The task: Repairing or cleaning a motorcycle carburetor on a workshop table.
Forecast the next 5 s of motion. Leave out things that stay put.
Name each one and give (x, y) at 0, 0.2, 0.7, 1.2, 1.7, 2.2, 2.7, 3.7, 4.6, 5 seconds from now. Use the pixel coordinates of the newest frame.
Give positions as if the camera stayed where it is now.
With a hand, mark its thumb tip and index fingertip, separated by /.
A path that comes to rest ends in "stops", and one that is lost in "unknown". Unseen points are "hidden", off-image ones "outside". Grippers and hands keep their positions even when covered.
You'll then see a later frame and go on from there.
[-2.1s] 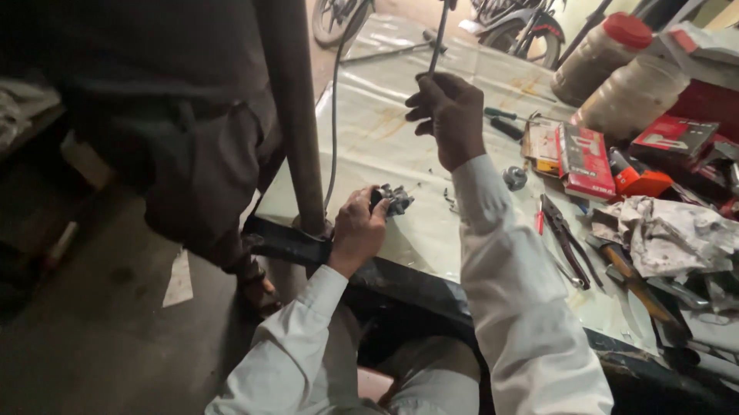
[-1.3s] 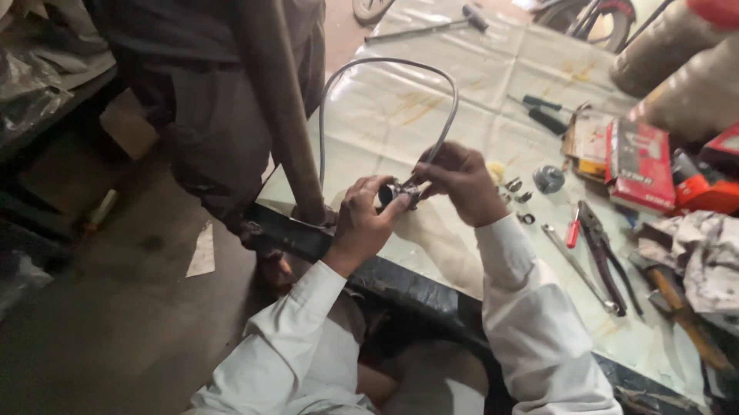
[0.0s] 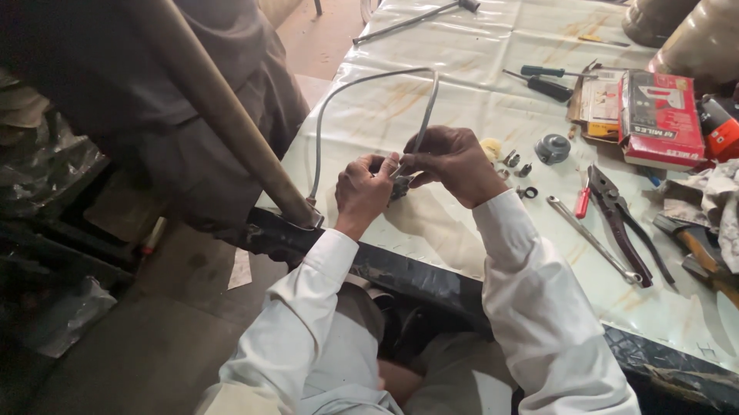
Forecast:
grey metal carburetor body: (396, 180) (396, 181) (389, 181) (390, 181) (396, 183) (394, 184) (393, 185) (366, 183) (391, 168) (391, 172)
grey air pump hose: (398, 73) (394, 70) (391, 75) (392, 77) (389, 98) (386, 99) (386, 101) (356, 84) (350, 82) (350, 82)
dark-handled pliers: (622, 219) (622, 219) (622, 219) (622, 219) (622, 219) (622, 219) (622, 219) (622, 219) (629, 190) (644, 217)
left hand: (396, 154)/(387, 165) (396, 154)/(386, 165) (394, 178)/(375, 173) (397, 193)/(389, 164) (403, 198)/(393, 167) (402, 198)/(394, 167) (400, 198)/(393, 170) (348, 168)/(364, 160) (377, 148)/(392, 143) (380, 150)/(393, 146)
right hand: (408, 156)/(407, 152) (408, 159)/(407, 154) (424, 146)/(422, 142) (422, 150)/(421, 144) (418, 155)/(416, 153) (412, 157)/(412, 158) (411, 158)/(410, 159) (396, 199)/(407, 183) (611, 196)/(664, 185) (628, 235)/(630, 232)

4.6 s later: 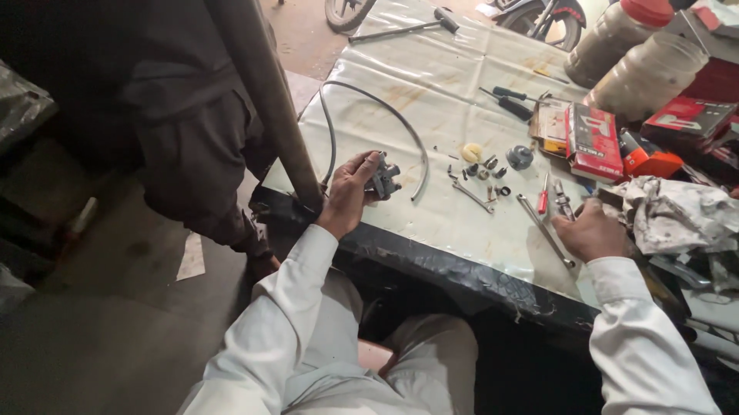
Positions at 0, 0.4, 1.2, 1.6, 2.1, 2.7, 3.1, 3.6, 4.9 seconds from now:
grey metal carburetor body: (382, 176) (384, 179) (380, 240) (371, 271) (340, 361) (340, 412) outside (330, 391) (381, 248)
dark-handled pliers: (567, 212) (581, 232) (432, 279) (414, 310) (371, 393) outside outside (440, 394) (580, 274)
left hand: (373, 157)/(383, 154) (377, 158)/(386, 157) (390, 199)/(384, 230) (395, 230)/(386, 256) (374, 320)/(373, 339) (341, 373)/(344, 388) (345, 382)/(343, 408) (330, 366)/(339, 368) (375, 219)/(387, 224)
right hand: (553, 216)/(589, 210) (569, 245)/(570, 244) (452, 309)/(442, 298) (448, 333)/(433, 335) outside outside outside outside (484, 235)/(491, 238)

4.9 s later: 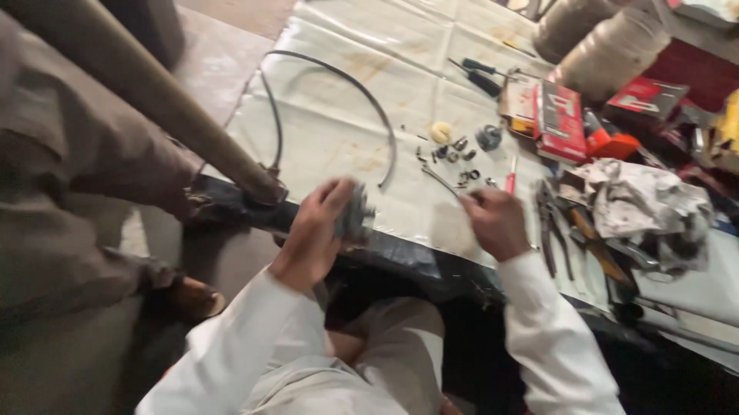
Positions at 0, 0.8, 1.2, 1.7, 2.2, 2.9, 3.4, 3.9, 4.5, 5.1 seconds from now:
grey metal carburetor body: (353, 214) (346, 133) (347, 124) (350, 124) stops
grey air pump hose: (318, 62) (340, 65) (340, 43) (323, 1) (332, 38) (341, 53) (328, 42) (324, 50) (334, 63) (378, 58)
left hand: (346, 182)/(359, 187) (326, 106)/(346, 111) (324, 101)/(349, 106) (330, 97)/(354, 107) (332, 91)/(354, 107) (333, 100)/(360, 119) (329, 99)/(349, 121) (332, 96)/(351, 119) stops
right hand: (460, 197)/(466, 200) (393, 111)/(395, 107) (372, 110)/(378, 105) (368, 108)/(374, 105) (373, 108)/(379, 105) (379, 101)/(386, 100) (367, 105)/(376, 104) stops

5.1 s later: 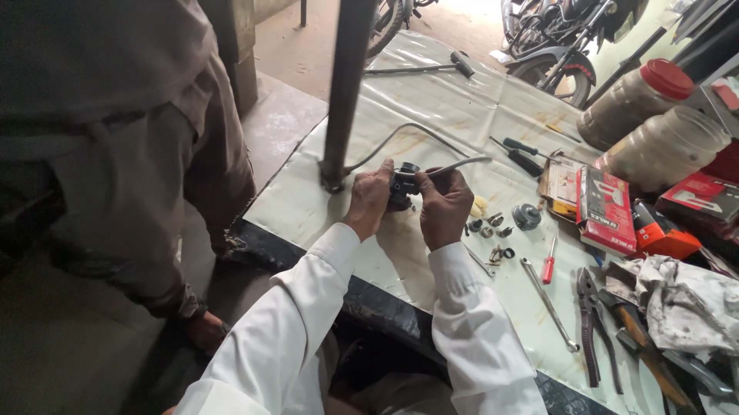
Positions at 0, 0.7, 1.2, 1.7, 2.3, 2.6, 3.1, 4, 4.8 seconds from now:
grey air pump hose: (433, 134) (448, 129) (449, 133) (443, 125) (444, 131) (444, 132) (444, 131) (444, 132) (453, 144)
left hand: (389, 158)/(401, 178) (388, 159)/(400, 178) (388, 161)/(398, 177) (388, 159)/(402, 180) (389, 160)/(404, 181) (389, 160)/(404, 180) (390, 161)/(404, 180) (387, 164)/(398, 176) (405, 189)/(382, 138)

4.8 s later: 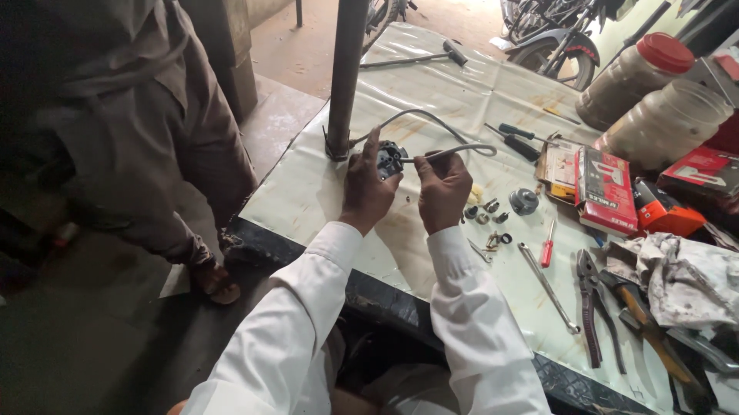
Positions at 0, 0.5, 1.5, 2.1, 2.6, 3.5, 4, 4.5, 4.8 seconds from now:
grey metal carburetor body: (389, 160) (393, 161) (388, 160) (402, 154) (404, 156) (392, 158) stops
grey air pump hose: (447, 127) (449, 126) (451, 130) (464, 115) (465, 114) (464, 129) (466, 130) (464, 141) (466, 137)
left hand: (400, 176)/(374, 124) (401, 178)/(380, 125) (401, 177)/(374, 124) (391, 147)/(397, 143) (393, 150)/(397, 146) (401, 175)/(379, 124) stops
right hand: (418, 157)/(426, 156) (417, 157)/(425, 156) (420, 156)/(427, 156) (436, 154)/(441, 152) (434, 155)/(439, 154) (422, 153)/(430, 152) (413, 158)/(422, 157) stops

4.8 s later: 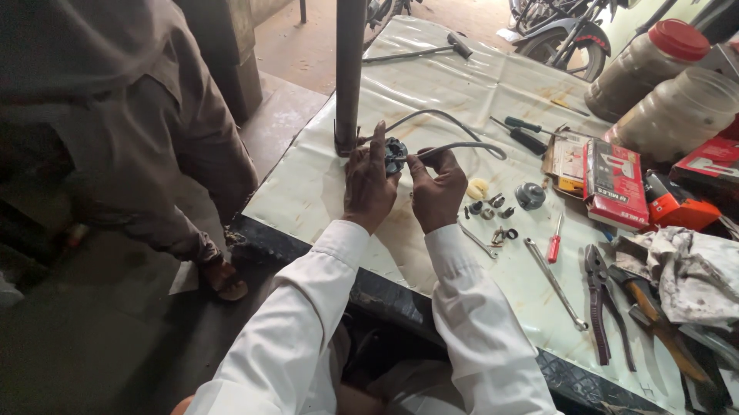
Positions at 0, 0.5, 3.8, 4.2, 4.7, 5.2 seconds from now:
grey air pump hose: (468, 131) (465, 135) hidden (477, 148) (471, 132) (471, 133)
left hand: (397, 171)/(378, 122) (398, 171)/(376, 122) (397, 183)/(387, 177) (399, 177)/(387, 126) (405, 177)/(392, 121) (401, 173)/(373, 125)
right hand: (412, 156)/(420, 155) (410, 156)/(420, 155) (429, 166)/(442, 176) (425, 148)/(434, 149) (414, 150)/(421, 150) (426, 147)/(434, 147)

